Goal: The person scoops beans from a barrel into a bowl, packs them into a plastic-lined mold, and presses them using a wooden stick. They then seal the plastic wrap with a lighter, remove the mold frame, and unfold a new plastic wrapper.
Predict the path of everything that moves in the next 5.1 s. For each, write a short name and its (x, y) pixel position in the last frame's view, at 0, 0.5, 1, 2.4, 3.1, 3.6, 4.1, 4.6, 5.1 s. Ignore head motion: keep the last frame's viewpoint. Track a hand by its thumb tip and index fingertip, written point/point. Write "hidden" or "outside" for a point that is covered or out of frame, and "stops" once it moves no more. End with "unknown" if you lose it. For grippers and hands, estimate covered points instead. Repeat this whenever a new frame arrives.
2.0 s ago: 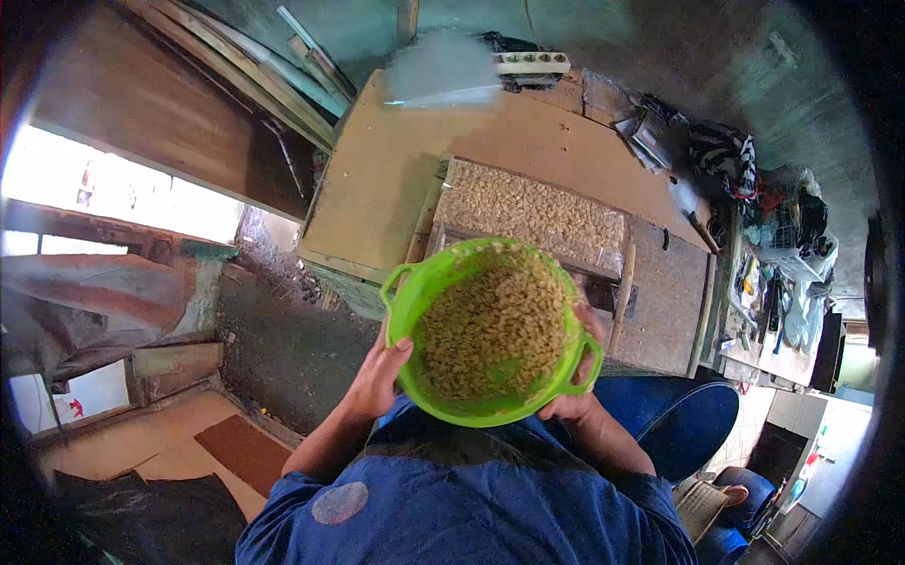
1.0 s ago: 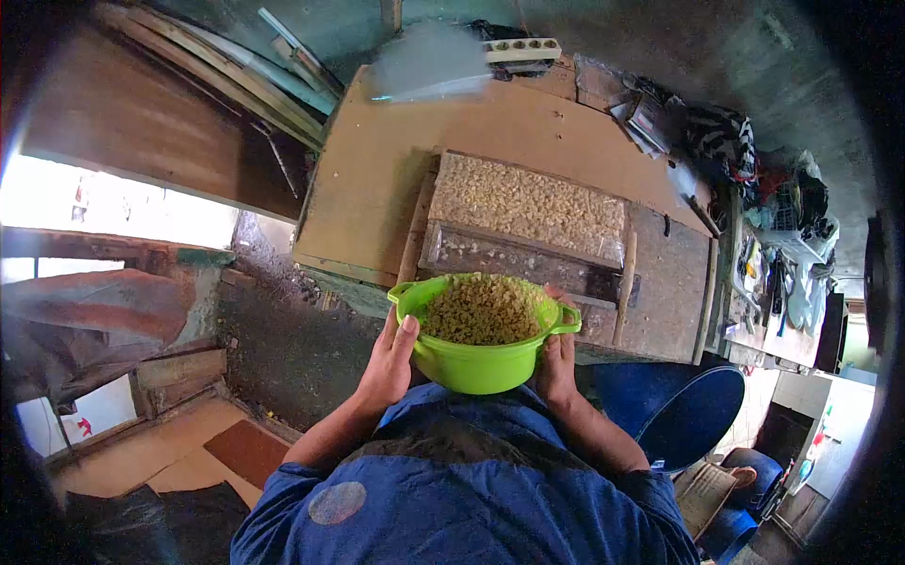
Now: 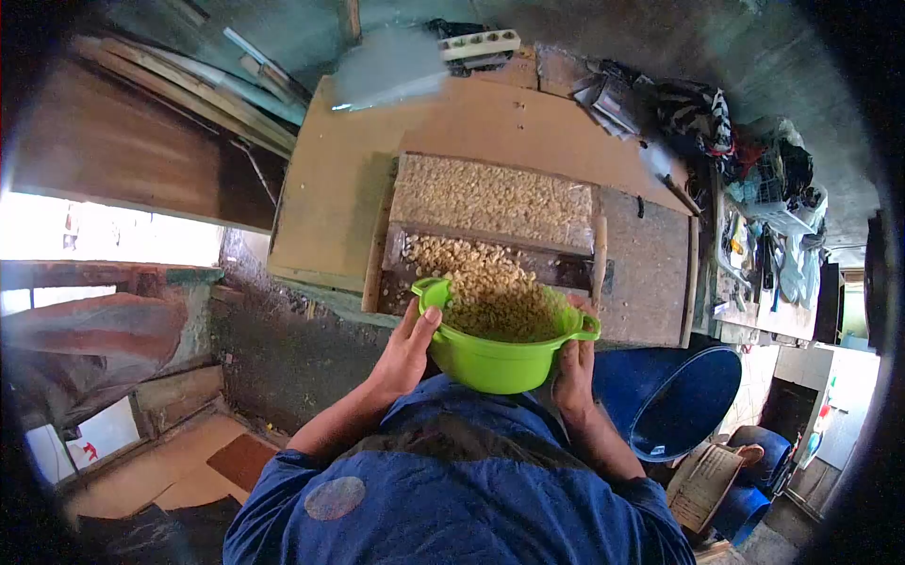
green plastic bowl with handles: (501, 333) (551, 340) (558, 334) (526, 329) (493, 330) (475, 361) (568, 425) (658, 457) (702, 436)
left hand: (432, 308)/(437, 288) (494, 309)/(485, 288) (491, 294)/(495, 285) (457, 292)/(465, 278) (413, 311)/(425, 285) (408, 319)/(432, 303) (529, 438)/(539, 409) (639, 473)/(647, 444) (676, 445)/(680, 420)
right hand: (564, 337)/(573, 296) (608, 345)/(617, 312) (609, 341)/(621, 308) (582, 344)/(598, 311) (549, 357)/(570, 301) (556, 411)/(566, 342) (621, 463)/(621, 433) (648, 496)/(642, 478) (693, 456)/(691, 456)

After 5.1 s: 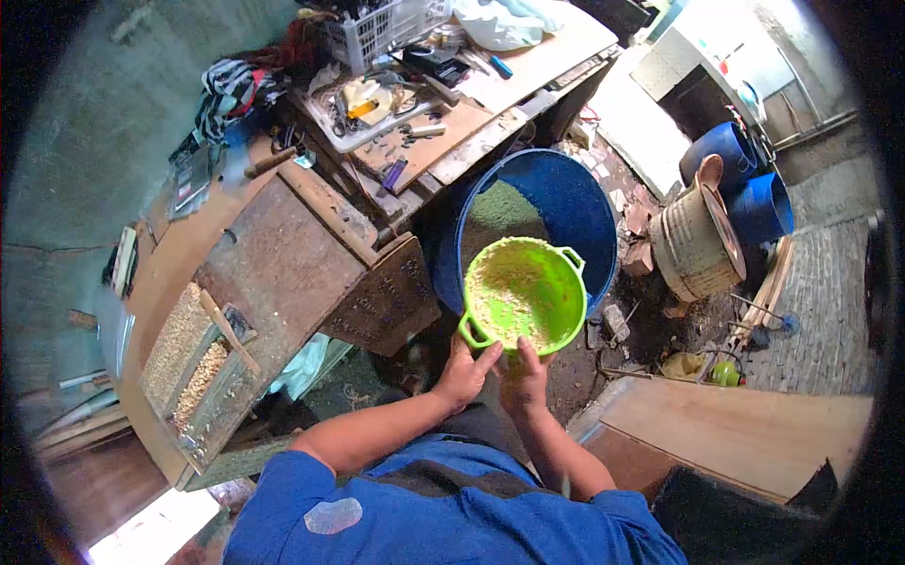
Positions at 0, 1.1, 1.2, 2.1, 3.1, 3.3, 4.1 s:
green plastic bowl with handles: (525, 297) (531, 222) (508, 205) (458, 256) (469, 261) (477, 266) (509, 276)
left hand: (495, 345)/(475, 313) (487, 244)/(460, 214) (486, 245)/(459, 215) (483, 244)/(460, 216) (480, 242)/(459, 217) (477, 242)/(458, 217) (480, 242)/(464, 211)
right hand: (520, 340)/(546, 324) (513, 227)/(540, 233) (490, 220)/(516, 217) (466, 271)/(486, 247) (487, 266)/(497, 247) (490, 275)/(501, 251) (537, 293)/(536, 271)

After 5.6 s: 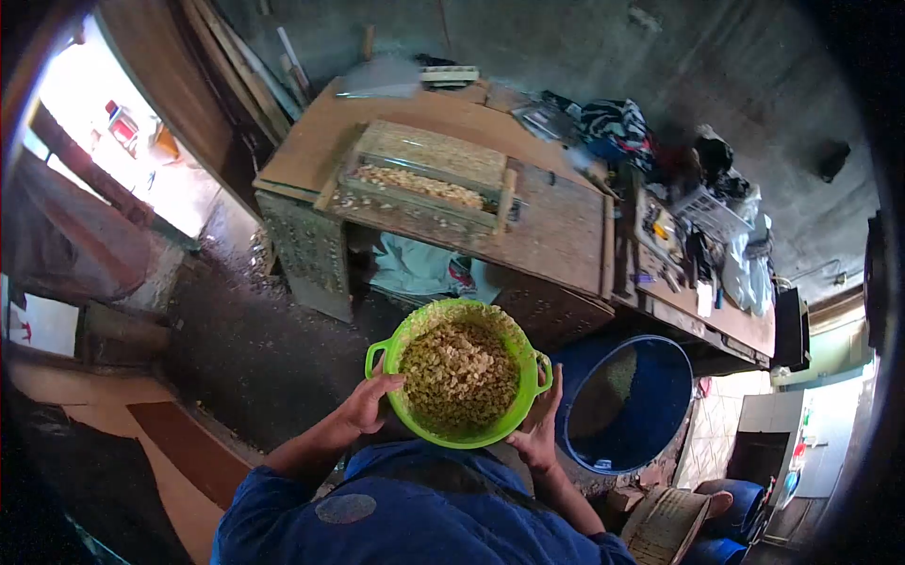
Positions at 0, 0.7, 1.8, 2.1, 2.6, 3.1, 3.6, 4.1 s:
green plastic bowl with handles: (460, 373) (382, 277) (371, 195) (362, 187) (360, 184) (377, 186) (407, 189) (446, 200)
left hand: (398, 380)/(406, 349) (311, 291)/(335, 284) (316, 191)/(336, 202) (313, 180)/(337, 191) (320, 168)/(341, 182) (336, 169)/(358, 189) (365, 171)/(383, 191) (403, 170)/(424, 193)
right hand: (507, 438)/(563, 366) (435, 318)/(462, 232) (402, 183)/(448, 176) (396, 172)/(434, 169) (394, 175)/(434, 174) (411, 176)/(454, 182) (443, 175)/(480, 179) (485, 200)/(520, 194)

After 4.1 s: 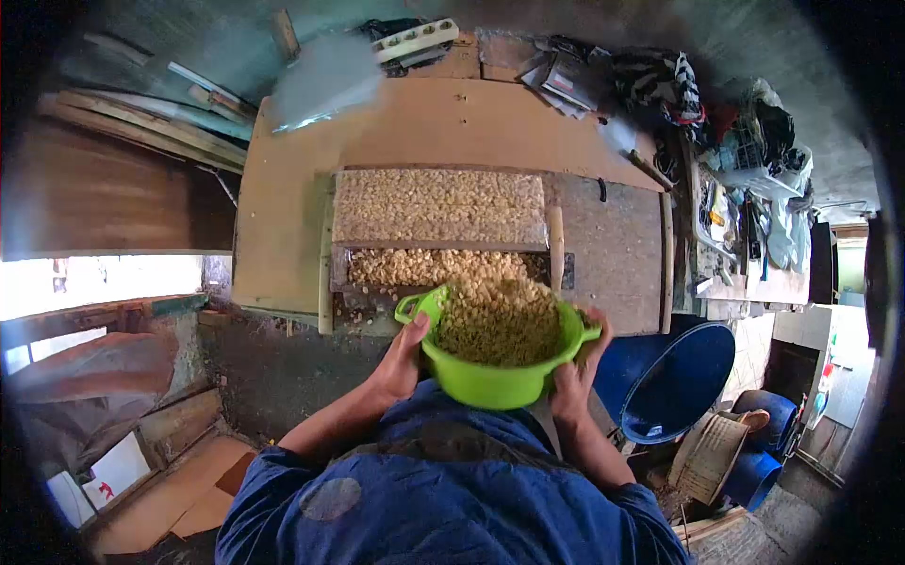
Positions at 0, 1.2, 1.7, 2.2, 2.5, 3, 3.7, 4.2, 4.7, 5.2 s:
green plastic bowl with handles: (496, 342) (410, 341) (348, 348) (309, 363) (308, 366) (311, 359) (305, 360) (313, 360) (312, 364) (295, 380)
left hand: (422, 307)/(455, 303) (337, 323)/(373, 306) (320, 387)/(302, 333) (277, 405)/(257, 349) (271, 403)/(257, 357) (268, 389)/(264, 348) (265, 391)/(252, 359) (270, 401)/(258, 368) (269, 401)/(256, 370) (258, 414)/(248, 389)
right hand: (554, 352)/(591, 302) (465, 362)/(507, 303) (421, 368)/(450, 306) (284, 348)/(300, 330) (263, 362)/(271, 370) (290, 319)/(280, 333) (360, 245)/(373, 239) (368, 246)/(357, 229) (357, 259)/(355, 250) (358, 300)/(351, 289)

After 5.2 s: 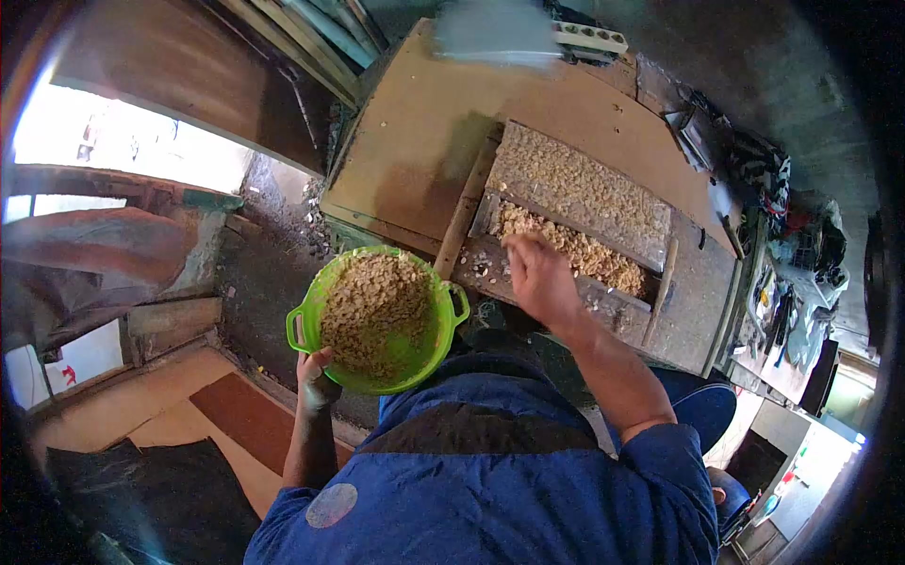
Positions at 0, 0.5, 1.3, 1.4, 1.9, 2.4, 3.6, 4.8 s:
green plastic bowl with handles: (378, 319) (410, 336) (429, 350) (428, 355) (429, 346) (423, 320) (422, 296) (406, 287)
left hand: (322, 348)/(308, 314) (372, 363)/(352, 328) (390, 380)/(368, 342) (385, 386)/(361, 345) (376, 386)/(343, 336) (364, 351)/(341, 301) (361, 314)/(345, 262) (346, 305)/(335, 261)
right hand: (513, 256)/(508, 242) (488, 294)/(477, 281) (454, 346)/(442, 331) (451, 359)/(443, 347) (416, 365)/(407, 373) (533, 215)/(530, 214) (403, 323)/(401, 330) (491, 232)/(495, 213)

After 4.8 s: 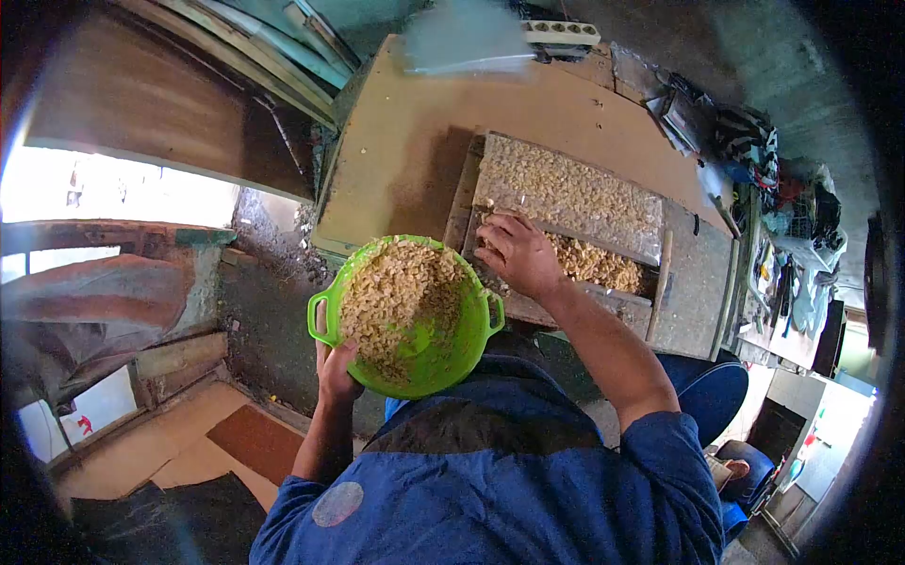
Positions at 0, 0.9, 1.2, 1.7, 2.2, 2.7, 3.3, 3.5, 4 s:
green plastic bowl with handles: (406, 316) (413, 311) (415, 313) (424, 313) (432, 314) (446, 315) (455, 321) (454, 324) (432, 330)
left hand: (349, 342)/(333, 298) (352, 339)/(335, 288) (356, 336)/(339, 288) (366, 337)/(346, 288) (373, 341)/(346, 290) (386, 340)/(365, 289) (397, 347)/(374, 294) (393, 351)/(370, 299) (377, 359)/(345, 311)
right hand: (483, 251)/(485, 232) (520, 256)/(520, 239) (542, 259)/(545, 238) (568, 259)/(571, 244) (583, 268)/(589, 251) (600, 275)/(606, 257) (639, 284)/(642, 270) (613, 267)/(606, 247) (521, 223)/(518, 204)

